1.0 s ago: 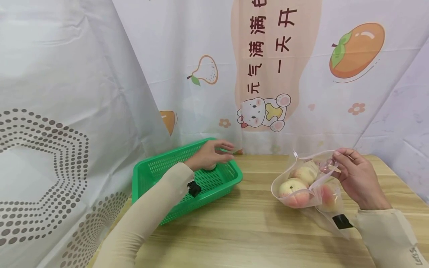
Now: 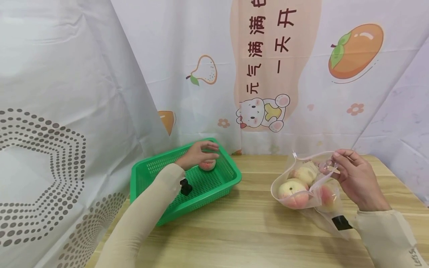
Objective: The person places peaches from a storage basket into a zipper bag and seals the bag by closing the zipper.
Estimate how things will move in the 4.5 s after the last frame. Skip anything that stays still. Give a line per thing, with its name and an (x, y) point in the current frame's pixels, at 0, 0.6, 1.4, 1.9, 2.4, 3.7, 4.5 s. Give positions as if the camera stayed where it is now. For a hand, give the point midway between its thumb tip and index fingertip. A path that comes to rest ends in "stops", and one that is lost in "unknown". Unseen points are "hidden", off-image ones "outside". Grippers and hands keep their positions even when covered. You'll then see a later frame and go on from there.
pink peach: (207, 163) (207, 163) (207, 163) (208, 161) (209, 163) (212, 157) (218, 158)
left hand: (217, 152) (210, 152) (207, 154) (206, 157) (207, 161) (212, 155) (217, 156)

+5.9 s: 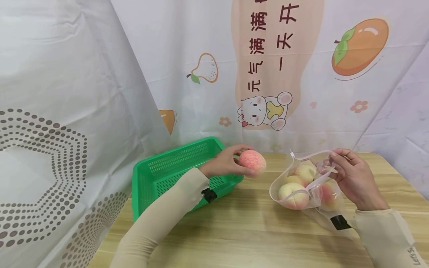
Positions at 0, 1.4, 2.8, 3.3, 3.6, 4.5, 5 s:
pink peach: (252, 163) (284, 175) (289, 186) (289, 186) (291, 191) (315, 205) (315, 213)
left hand: (255, 163) (289, 176) (282, 159) (285, 161) (283, 160) (283, 153) (284, 153)
right hand: (334, 155) (333, 156) (327, 158) (328, 159) (329, 159) (330, 161) (340, 183)

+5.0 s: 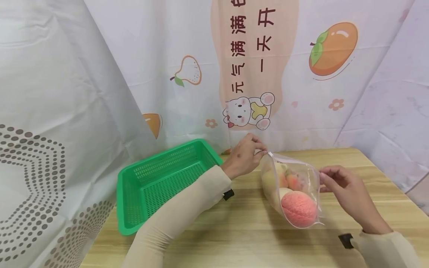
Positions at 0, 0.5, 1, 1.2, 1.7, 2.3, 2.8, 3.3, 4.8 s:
pink peach: (299, 208) (300, 210) (301, 204) (298, 196) (299, 183) (284, 170) (296, 173) (297, 193) (297, 221)
clear zipper bag: (291, 189) (291, 190) (291, 187) (291, 182) (293, 176) (292, 169) (292, 167) (291, 181) (290, 207)
left hand: (268, 152) (268, 153) (263, 152) (260, 151) (254, 145) (251, 142) (250, 144) (249, 170) (236, 226)
right hand: (320, 178) (319, 229) (322, 220) (329, 210) (338, 189) (342, 167) (344, 160) (339, 189) (353, 255)

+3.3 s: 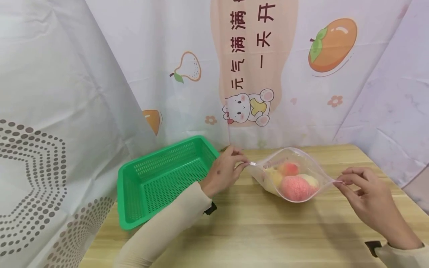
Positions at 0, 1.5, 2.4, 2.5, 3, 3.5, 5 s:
pink peach: (296, 188) (295, 217) stops
clear zipper bag: (290, 176) (289, 202) (287, 201) (287, 201) (288, 202) (287, 202) (286, 205)
left hand: (249, 165) (236, 221) (238, 224) (238, 224) (240, 223) (240, 223) (238, 226)
right hand: (337, 184) (350, 248) (293, 232) (285, 231) (257, 229) (245, 224) (247, 227)

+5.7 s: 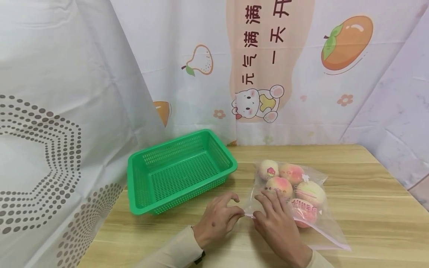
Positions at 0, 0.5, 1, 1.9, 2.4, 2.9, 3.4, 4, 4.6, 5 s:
right hand: (257, 220) (260, 220) (262, 221) (266, 223) (267, 225) (271, 226) (274, 228) (278, 230) (281, 232) (284, 233)

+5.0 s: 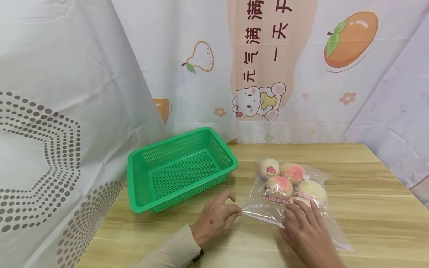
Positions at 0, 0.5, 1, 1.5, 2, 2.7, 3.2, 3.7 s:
right hand: (285, 232) (288, 226) (296, 230) (303, 234) (314, 239) (330, 245) (340, 247) unknown

